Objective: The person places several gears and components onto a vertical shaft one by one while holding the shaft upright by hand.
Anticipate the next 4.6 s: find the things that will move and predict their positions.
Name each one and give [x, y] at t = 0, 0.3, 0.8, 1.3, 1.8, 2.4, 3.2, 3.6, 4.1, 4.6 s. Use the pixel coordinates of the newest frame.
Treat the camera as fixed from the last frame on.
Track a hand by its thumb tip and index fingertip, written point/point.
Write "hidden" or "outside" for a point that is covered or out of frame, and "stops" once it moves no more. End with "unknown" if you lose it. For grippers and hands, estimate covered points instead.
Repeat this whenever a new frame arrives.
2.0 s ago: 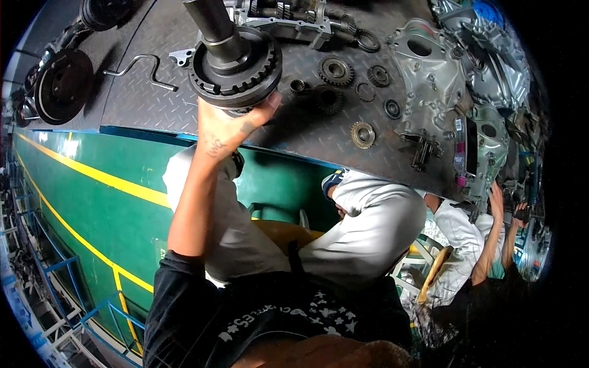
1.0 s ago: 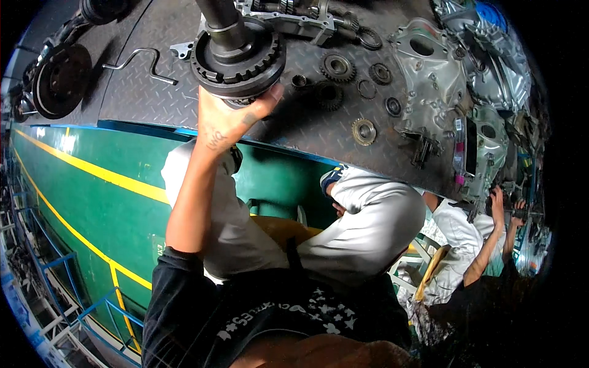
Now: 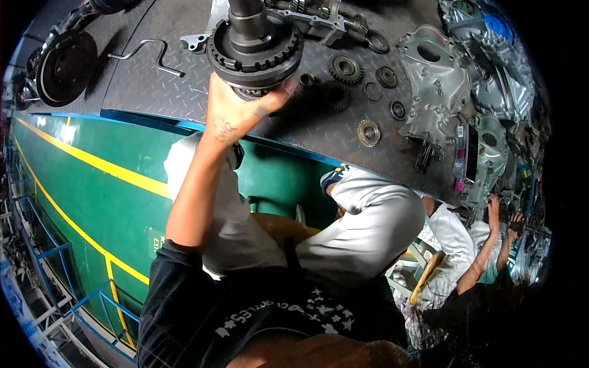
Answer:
splined transmission shaft with synchronizer hub: [252, 39] [253, 37] [273, 32] [272, 34] [280, 42] [285, 40] [291, 40] [302, 39] [288, 38] [291, 37]
dark helical gear: [335, 97] [335, 97] [335, 97] [323, 96] [322, 115] stops
thin steel ring: [373, 91] [373, 91] [373, 91] [373, 91] [373, 91] [378, 76] outside hidden [228, 36] [227, 37]
left hand: [289, 89]/[282, 66] [290, 88]/[282, 68] [294, 88]/[284, 62] [294, 87]/[280, 57] [298, 91]/[287, 59] [298, 94]/[283, 53] [299, 94]/[285, 52] [303, 96]/[285, 44] [296, 96]/[278, 41] [296, 97]/[278, 43]
right hand: [486, 212]/[488, 204] [482, 215]/[484, 207] [435, 239]/[434, 229] [327, 111]/[332, 84] [378, 94]/[380, 75] [391, 91]/[386, 71] unknown

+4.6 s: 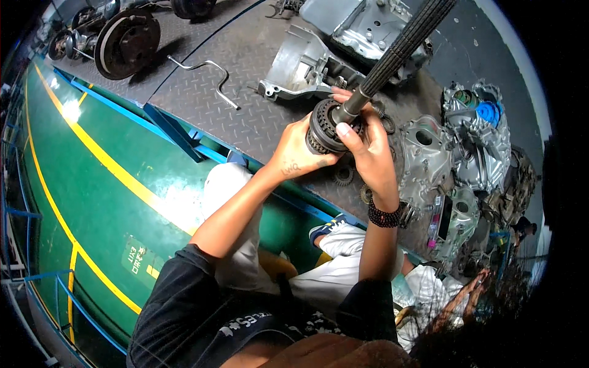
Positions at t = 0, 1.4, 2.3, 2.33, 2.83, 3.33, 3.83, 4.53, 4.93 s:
splined transmission shaft with synchronizer hub: [344, 115] [344, 120] [324, 113] [328, 113] [340, 121] [349, 125] [351, 125] [350, 122] [343, 122]
dark helical gear: [343, 174] [343, 174] [343, 174] [343, 174] [343, 174] [343, 174] [346, 174] [484, 39] [387, 80]
thin steel ring: [341, 116] [343, 121] [328, 115] [331, 116] [342, 123] [349, 127] [350, 127] [349, 124] [341, 124]
small brass synchronizer ring: [369, 192] [369, 192] [369, 192] [369, 192] [397, 181] [369, 186] stops
small steel gear: [370, 192] [370, 192] [370, 192] [370, 192] [398, 181] [369, 186] stops
left hand: [336, 157]/[332, 115] [338, 159]/[333, 122] [336, 154]/[334, 133] [336, 154]/[334, 133] [338, 159]/[334, 131] [343, 166]/[337, 123] [340, 164]/[337, 119] stops
right hand: [343, 125]/[341, 101] [411, 104]/[394, 77] [354, 192]/[361, 163] [362, 197]/[369, 168] [402, 184]/[390, 164] [360, 193]/[370, 169] [341, 182]/[344, 156] unknown

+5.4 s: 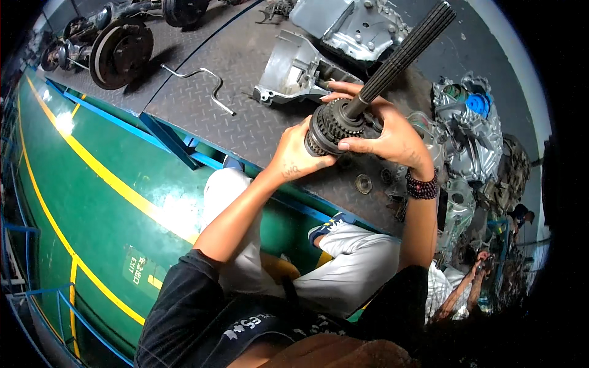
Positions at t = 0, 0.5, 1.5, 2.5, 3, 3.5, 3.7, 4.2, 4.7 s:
splined transmission shaft with synchronizer hub: [348, 114] [345, 108] [344, 112] [337, 110] [338, 117] [336, 120] [332, 116] [321, 115] [334, 119]
dark helical gear: [341, 117] [337, 115] [340, 118] [335, 120] [375, 97] [499, 80] [381, 152] [339, 179] [339, 179]
small needle bearing sleeve: hidden hidden hidden hidden hidden hidden hidden [333, 149] [453, 25]
left hand: [335, 161]/[327, 118] [336, 151]/[329, 115] [335, 154]/[330, 121] [336, 157]/[329, 127] [338, 156]/[331, 118] [334, 158]/[328, 127] [336, 156]/[330, 130] [328, 153]/[323, 132] [334, 158]/[328, 124]
right hand: [343, 149]/[332, 96] [361, 128]/[341, 81] [347, 127]/[351, 94] [370, 144]/[378, 89] [361, 110]/[375, 54] [496, 65]/[489, 27] [369, 161]/[386, 125] [333, 160]/[336, 139] [470, 34]/[455, 5]

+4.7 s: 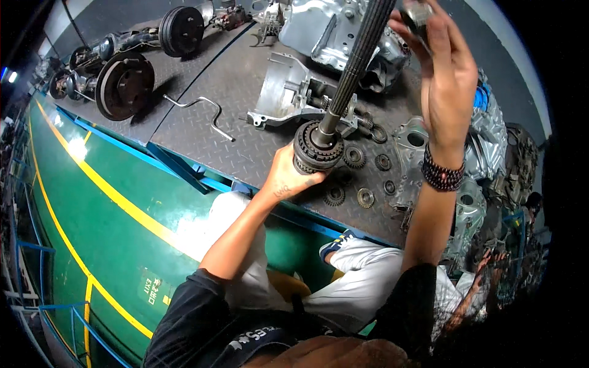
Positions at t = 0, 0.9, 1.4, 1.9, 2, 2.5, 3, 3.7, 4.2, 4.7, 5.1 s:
splined transmission shaft with synchronizer hub: [323, 137] [318, 132] [315, 133] [317, 133] [319, 133] [334, 135] [340, 138] [337, 131] [338, 132] [333, 129] [321, 123]
dark helical gear: [335, 195] [335, 195] [335, 195] [335, 195] [333, 196] [439, 111] [377, 62] [325, 132] [321, 141] [326, 136] [321, 132]
small needle bearing sleeve: [417, 17] [320, 124] [316, 128] [319, 129] [320, 130] [337, 131] [343, 133] hidden hidden hidden hidden
right hand: [434, 21]/outside [321, 140]/[323, 103] [366, 199]/[365, 178] [330, 210]/[331, 185] [327, 206]/[328, 182] [462, 127]/[441, 82] [375, 96]/[366, 7] [342, 149]/[325, 93] [322, 157]/[322, 110] [370, 144]/[370, 119] [364, 139]/[359, 113]

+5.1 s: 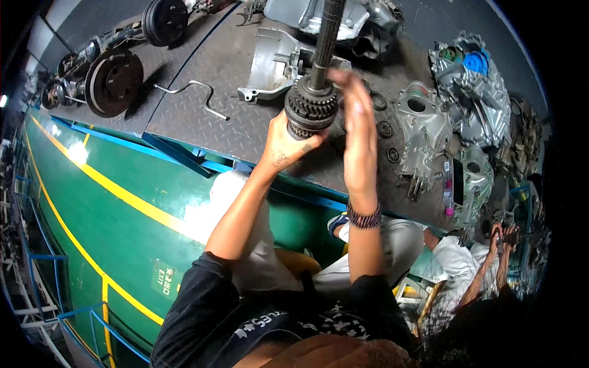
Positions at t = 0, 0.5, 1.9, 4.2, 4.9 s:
splined transmission shaft with synchronizer hub: [315, 91] [309, 90] [316, 96] [305, 96] [302, 91]
large dark synchronizer ring: hidden hidden [364, 132] hidden [337, 157]
right hand: [359, 101]/[352, 76] [292, 106]/[323, 77] [385, 135]/[373, 126] [423, 26]/[425, 0] [367, 177]/[369, 156]

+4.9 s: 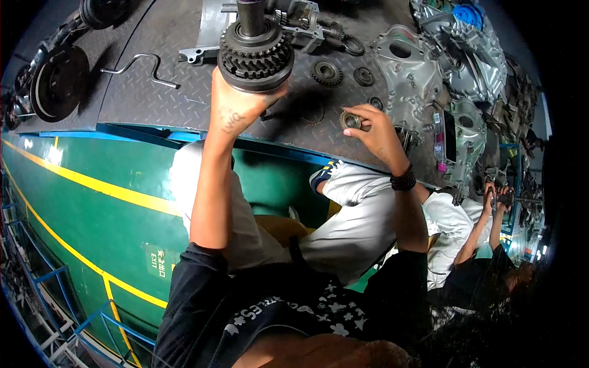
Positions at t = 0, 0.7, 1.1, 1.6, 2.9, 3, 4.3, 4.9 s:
splined transmission shaft with synchronizer hub: [254, 39] [273, 42] [279, 41] [273, 39] [243, 36] [240, 33] [208, 49] [223, 45]
dark helical gear: [256, 51] [270, 56] [271, 60] [267, 57] [247, 51] [243, 48] [219, 62] [230, 58]
small brass synchronizer ring: [351, 121] [311, 83] [239, 32] [249, 37] [247, 33] [246, 30] [229, 41] [234, 38]
small steel gear: [352, 123] [352, 123] [352, 123] [352, 123] [352, 123] [352, 123] [352, 123] [365, 102]
left hand: [288, 83]/[277, 61] [293, 88]/[276, 53] [298, 86]/[275, 47] [297, 83]/[276, 43] [278, 84]/[274, 62] [274, 82]/[271, 61] [263, 89]/[259, 53] [269, 87]/[264, 53]

